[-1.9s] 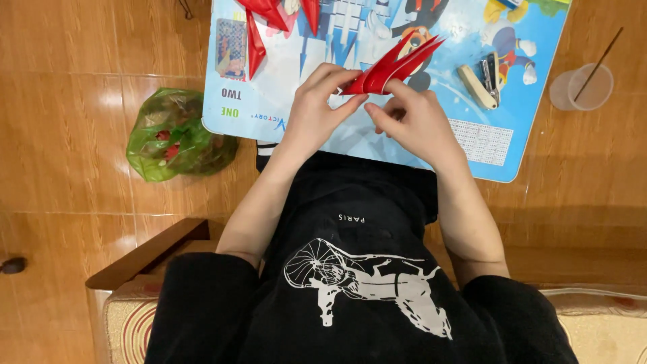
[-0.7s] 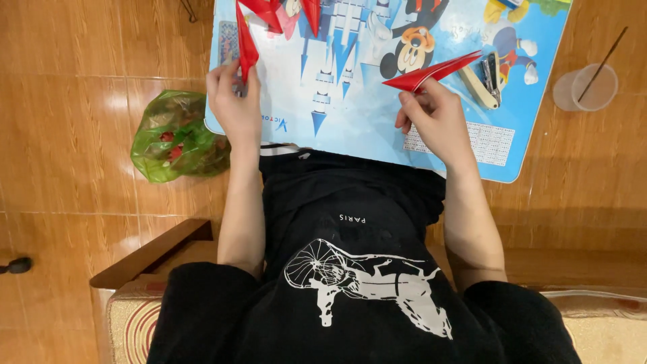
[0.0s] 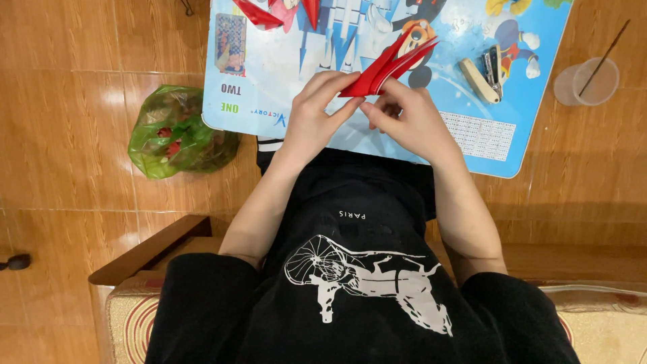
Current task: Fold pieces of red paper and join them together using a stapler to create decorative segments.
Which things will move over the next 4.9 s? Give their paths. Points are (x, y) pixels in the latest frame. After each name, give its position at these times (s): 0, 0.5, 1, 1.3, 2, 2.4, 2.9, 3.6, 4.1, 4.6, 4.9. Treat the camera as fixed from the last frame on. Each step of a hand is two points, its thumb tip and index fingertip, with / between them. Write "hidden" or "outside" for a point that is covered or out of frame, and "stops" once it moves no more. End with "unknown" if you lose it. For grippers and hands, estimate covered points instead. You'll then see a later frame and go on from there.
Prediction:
stack of folded red paper: (394, 71) (412, 72) (422, 70) (411, 74) (419, 74) (431, 71) (438, 70) (421, 51) (414, 63) (417, 64) (435, 62)
folded red paper piece: (260, 14) (260, 14) (276, 21) (350, 40) (401, 74) hidden hidden hidden hidden hidden hidden
folded red paper piece: (311, 10) (311, 10) (311, 10) (311, 10) (311, 10) (311, 10) outside (397, 56) hidden hidden hidden
left hand: (356, 99)/(354, 72) (326, 68)/(326, 37) (275, 37)/(273, 7) (339, 44)/(337, 25) (386, 85)/(385, 62) (376, 79)/(374, 39) (316, 12)/outside (378, 85)/(375, 50) (387, 96)/(386, 57) (389, 98)/(391, 57) (378, 78)/(375, 28)
right hand: (363, 108)/(366, 94) (386, 98)/(386, 95) (400, 94)/(396, 90) (418, 81)/(407, 101) (427, 90)/(389, 80) (411, 92)/(404, 80) (420, 86)/(414, 81) (387, 80)/(386, 76) (395, 90)/(391, 86) (390, 99)/(383, 94) (411, 85)/(405, 84)

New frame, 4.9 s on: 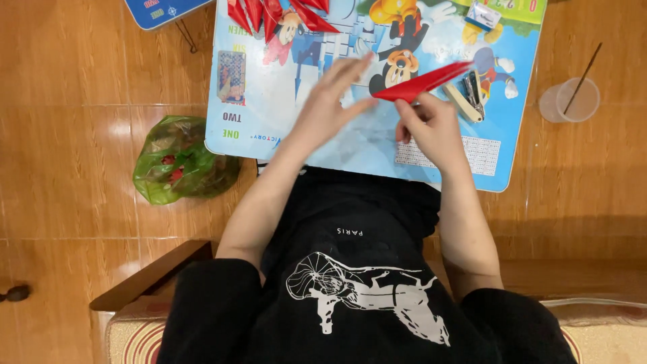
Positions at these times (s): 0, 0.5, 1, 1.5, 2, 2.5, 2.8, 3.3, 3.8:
stack of folded red paper: (420, 84) (427, 83) (414, 46) (398, 56) (428, 70) (420, 57) (403, 62) (397, 60) (421, 72)
folded red paper piece: (272, 16) (270, 13) (360, 50) hidden hidden hidden hidden hidden hidden
folded red paper piece: (238, 13) (238, 13) (238, 13) (238, 13) (233, 19) (306, 31) (361, 63) hidden hidden
left hand: (368, 100)/(363, 56) (275, 30)/(261, 21) (343, 78)/(337, 56) (363, 89)/(358, 65) (239, 13)/(225, 7) (309, 51)/(283, 10) (354, 90)/(353, 47) (364, 93)/(371, 58) (260, 4)/outside
right hand: (398, 105)/(394, 104) (405, 102)/(402, 99) (383, 84)/(387, 68) (369, 105)/(372, 84) (409, 99)/(407, 84) (395, 93)/(398, 82) (372, 104)/(382, 91) (368, 109)/(371, 93) (396, 105)/(398, 94)

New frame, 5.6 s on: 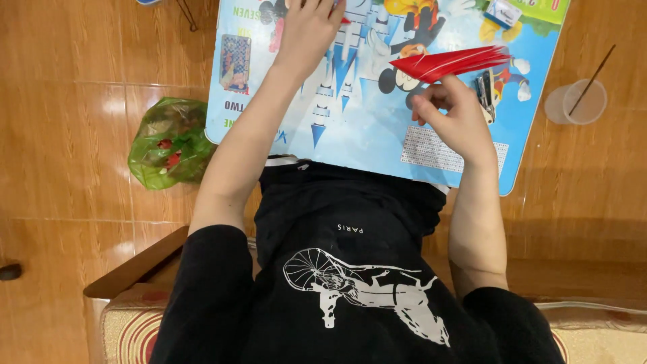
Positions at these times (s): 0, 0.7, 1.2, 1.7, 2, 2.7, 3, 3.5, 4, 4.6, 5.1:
stack of folded red paper: (445, 64) (437, 64) (430, 75) (455, 72) (456, 70) (435, 70) (431, 73) (446, 75) (469, 75) (458, 71) (453, 70)
folded red paper piece: hidden (382, 31) (398, 55) hidden hidden hidden hidden hidden hidden hidden hidden
folded red paper piece: hidden outside outside (326, 3) (324, 5) (394, 44) (412, 61) hidden hidden hidden hidden
folded red paper piece: hidden hidden hidden hidden hidden outside outside hidden hidden (428, 50) (442, 71)
right hand: (414, 99)/(417, 85) (417, 98)/(412, 78) (395, 112)/(392, 84) (425, 103)/(427, 71) (427, 101)/(427, 71) (401, 105)/(407, 101) (394, 107)/(401, 99) (411, 108)/(412, 97) (442, 101)/(439, 86) (427, 105)/(429, 100) (426, 108)/(425, 86)

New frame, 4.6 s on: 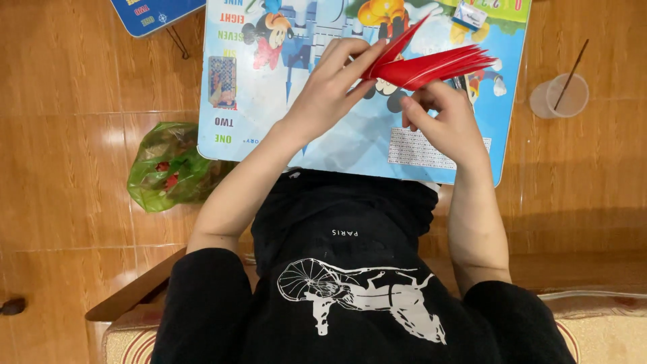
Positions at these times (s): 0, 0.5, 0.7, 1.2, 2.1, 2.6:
stack of folded red paper: (430, 68) (422, 66) (422, 71) (420, 81) (397, 102) (372, 104)
folded red paper piece: (392, 49) (406, 66) hidden hidden hidden hidden
left hand: (374, 84)/(384, 41) (376, 88)/(378, 49) (378, 96)/(382, 65) (378, 105)/(385, 73) (373, 119)/(385, 93) (366, 123)/(378, 103)
right hand: (403, 102)/(406, 97) (402, 105)/(399, 84) (404, 110)/(402, 91) (399, 125)/(394, 99) (389, 125)/(380, 127) (364, 133)/(363, 144)

